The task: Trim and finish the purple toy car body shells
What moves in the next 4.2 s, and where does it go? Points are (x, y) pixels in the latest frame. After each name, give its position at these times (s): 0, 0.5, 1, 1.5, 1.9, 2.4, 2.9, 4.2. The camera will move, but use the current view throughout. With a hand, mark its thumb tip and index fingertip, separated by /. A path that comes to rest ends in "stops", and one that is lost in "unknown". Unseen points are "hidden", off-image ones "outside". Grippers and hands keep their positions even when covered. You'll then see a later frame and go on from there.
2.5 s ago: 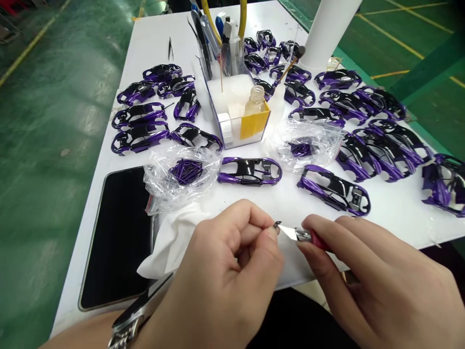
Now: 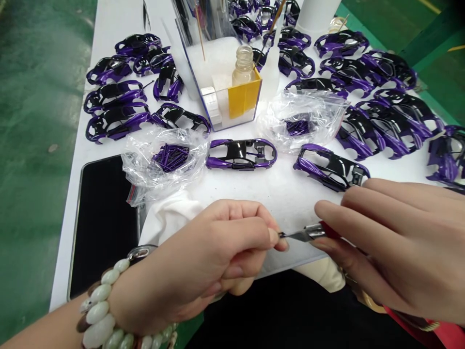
red craft knife: (333, 231) (353, 238) (338, 241) (340, 243) (337, 241) (361, 239) (343, 244) (363, 248)
thin purple trim strip: (281, 235) (288, 241) (287, 243) (293, 249) (291, 248) (297, 251) (298, 254) (303, 252)
left hand: (283, 235)/(285, 251) (285, 240)/(278, 256) (293, 245)/(277, 255) (293, 251)/(284, 262) (293, 248)/(287, 262) (294, 259)/(296, 283) (291, 260)/(298, 296) (279, 263)/(295, 281)
right hand: (322, 234)/(324, 223) (342, 242)/(340, 242) (329, 243)/(322, 237) (331, 249)/(325, 246) (329, 247)/(322, 236) (360, 239)/(340, 240) (331, 245)/(323, 239) (354, 254)/(360, 250)

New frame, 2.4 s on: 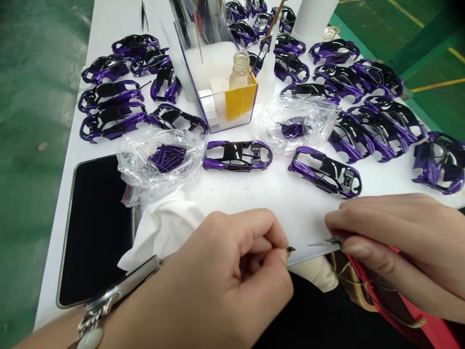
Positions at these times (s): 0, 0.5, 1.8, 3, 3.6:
red craft knife: (350, 238) (335, 243) (352, 247) (314, 222) (278, 213)
left hand: (287, 258)/(288, 281) (284, 260)/(290, 294) (273, 262)/(288, 280) unknown
right hand: (349, 238)/(331, 239) (322, 244)/(316, 239) (344, 253)/(351, 249) (269, 226)/(252, 228) (263, 228)/(240, 213)

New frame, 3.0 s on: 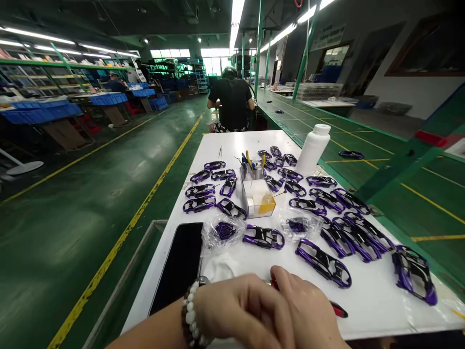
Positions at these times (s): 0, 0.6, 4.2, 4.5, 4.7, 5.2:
red craft knife: (320, 302) (291, 282) (301, 280) stops
thin purple trim strip: hidden (249, 226) hidden (285, 265) stops
purple and black toy car shell: (351, 154) (351, 154) hidden (353, 319) (293, 332) (284, 299)
left hand: (276, 311)/(269, 328) (262, 230)/(257, 234) (303, 288)/(300, 283) (298, 276)/(282, 270) (298, 275)/(283, 270) (286, 269)/(287, 264)
right hand: (285, 294)/(273, 289) (280, 288)/(267, 273) unknown

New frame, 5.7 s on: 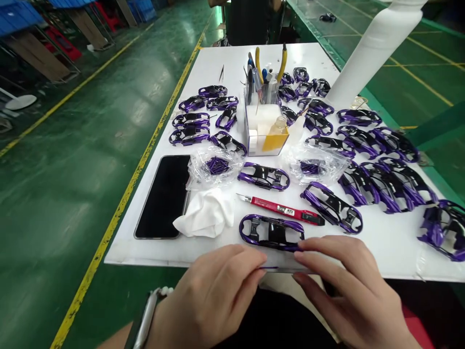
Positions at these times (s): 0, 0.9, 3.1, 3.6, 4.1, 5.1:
thin purple trim strip: (275, 269) (282, 300) (274, 252) (272, 251) hidden hidden
left hand: (250, 273)/(264, 259) (280, 303)/(278, 302) (255, 251)/(266, 237) (255, 249)/(266, 238) (260, 250)/(266, 237) (258, 247)/(266, 245)
right hand: (305, 266)/(297, 257) (315, 323)/(294, 312) unknown

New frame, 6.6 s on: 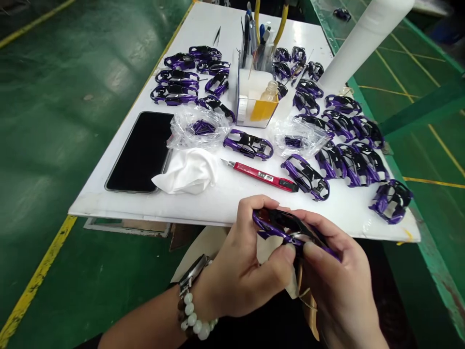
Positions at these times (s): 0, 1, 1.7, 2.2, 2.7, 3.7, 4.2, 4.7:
purple and black toy car shell: (295, 233) (300, 238) (300, 229) (296, 223) (297, 236) (299, 235) (301, 246) (302, 243)
left hand: (290, 249)/(278, 208) (290, 251)/(280, 213) (293, 243)/(280, 206) (292, 240)/(278, 202) (289, 277)/(286, 256) (287, 263)/(276, 253) (299, 286)/(278, 270) (290, 271)/(284, 262)
right hand: (292, 239)/(295, 214) (287, 243)/(298, 218) (292, 235)/(303, 210) (295, 229)/(300, 210) (283, 247)/(314, 211) (307, 256)/(315, 210) (315, 268)/(321, 221) (313, 264)/(324, 223)

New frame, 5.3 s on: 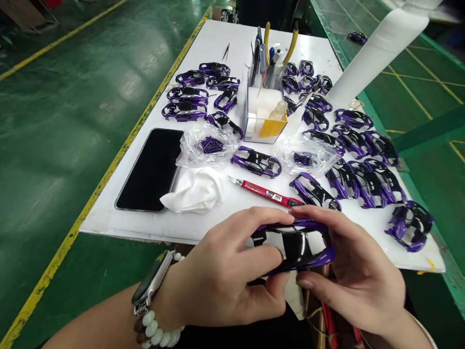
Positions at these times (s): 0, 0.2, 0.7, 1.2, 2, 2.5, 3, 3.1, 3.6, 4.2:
purple and black toy car shell: (289, 246) (290, 247) (301, 246) (306, 249) (323, 265) (324, 268) (319, 283) (319, 281) (320, 278) (320, 264)
left hand: (278, 271)/(283, 275) (279, 268)/(284, 268) (289, 270)/(296, 267) (299, 272)/(307, 270) (317, 297)/(314, 278) (321, 304)/(316, 292) (301, 307)/(304, 303) (298, 307)/(300, 305) (298, 310)/(301, 306) (299, 309)/(309, 292)
right hand: (295, 272)/(313, 215) (293, 267)/(303, 219) (295, 257)/(299, 221) (304, 251)/(304, 221) (317, 298)/(324, 239) (320, 305)/(328, 246) (307, 306)/(333, 251) (305, 302)/(333, 251) (304, 294)/(335, 248) (306, 280)/(335, 237)

